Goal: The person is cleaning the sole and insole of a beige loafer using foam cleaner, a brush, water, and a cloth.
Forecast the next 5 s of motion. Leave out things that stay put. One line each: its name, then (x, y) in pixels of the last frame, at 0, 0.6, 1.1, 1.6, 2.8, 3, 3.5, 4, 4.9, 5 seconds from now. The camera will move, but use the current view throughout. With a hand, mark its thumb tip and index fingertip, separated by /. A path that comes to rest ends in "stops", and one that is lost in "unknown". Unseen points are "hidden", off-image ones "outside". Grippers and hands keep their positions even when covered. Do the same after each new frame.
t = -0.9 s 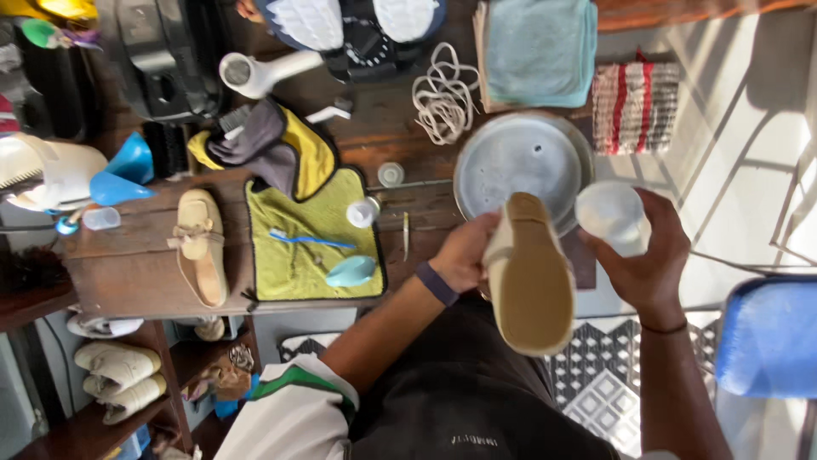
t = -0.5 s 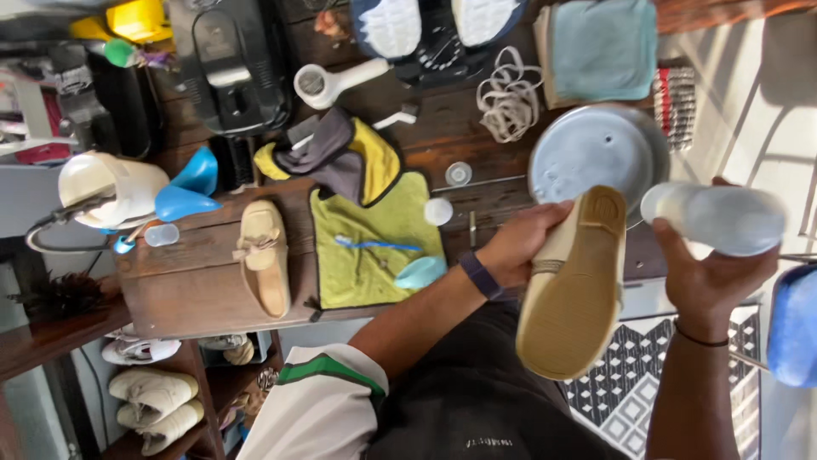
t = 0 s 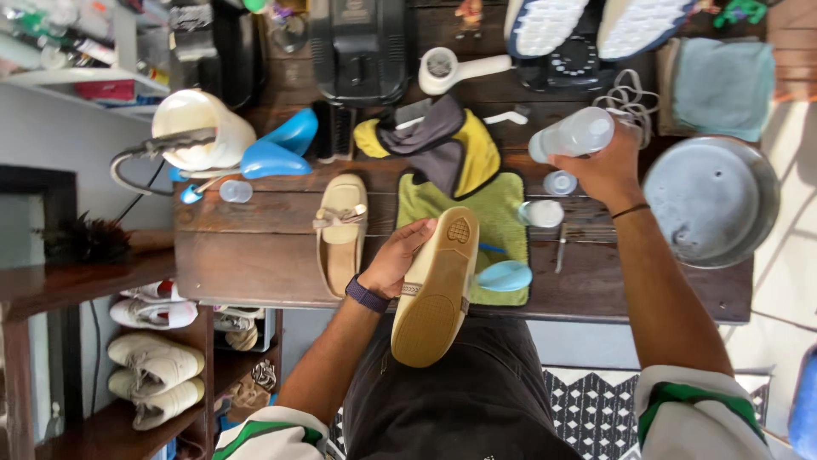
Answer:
beige loafer: (437, 289) (410, 288) (406, 282) (428, 310) (431, 315) (428, 312) (420, 314) (431, 306) (446, 286) (457, 285)
yellow and grey cloth: (431, 144) (431, 144) (414, 135) (421, 234) (427, 247) (431, 221) (428, 237) (431, 249) (434, 141) (434, 141)
left hand: (437, 226)/(447, 228) (399, 231)/(408, 233) (394, 224)/(404, 227) (411, 240)/(423, 238) (412, 251)/(419, 265) (408, 249)/(416, 267) (397, 243)/(408, 261) (399, 247)/(409, 257) (431, 226)/(436, 229) (437, 228)/(443, 230)
right hand: (553, 159)/(588, 124) (462, 151)/(463, 143) (438, 136)/(446, 143) (390, 247)/(396, 231) (409, 206)/(422, 218) (425, 204)/(433, 208) (408, 279)/(395, 262) (451, 249)/(445, 245) (562, 258)/(570, 257) (556, 256)/(568, 259)

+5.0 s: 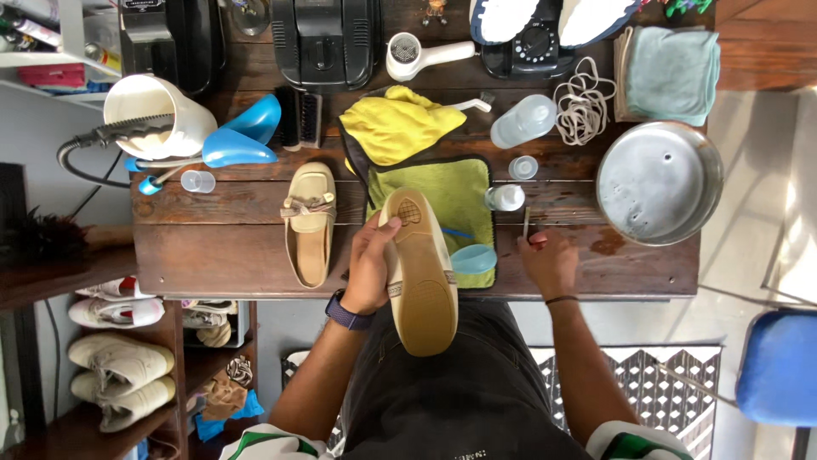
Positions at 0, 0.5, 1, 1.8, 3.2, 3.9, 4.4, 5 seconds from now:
beige loafer: (420, 271) (431, 287) (419, 288) (417, 304) (426, 315) (430, 315) (432, 314) (436, 308)
metal tweezers: (526, 225) (533, 283) (545, 386) (473, 364) (453, 381) (466, 388) (457, 391) (478, 304)
left hand: (399, 216)/(406, 218) (395, 240)/(404, 233) (391, 249)/(403, 215) (395, 281)/(411, 241) (404, 300)/(414, 268) (405, 297)/(420, 259) (406, 298)/(423, 257) (401, 279)/(414, 231)
right hand: (521, 242)/(532, 244) (532, 309)/(529, 305) (538, 378)/(526, 381) (471, 310)/(486, 302) (447, 312)/(460, 313) (458, 313)/(473, 317) (455, 321)/(472, 318) (457, 259)/(446, 224)

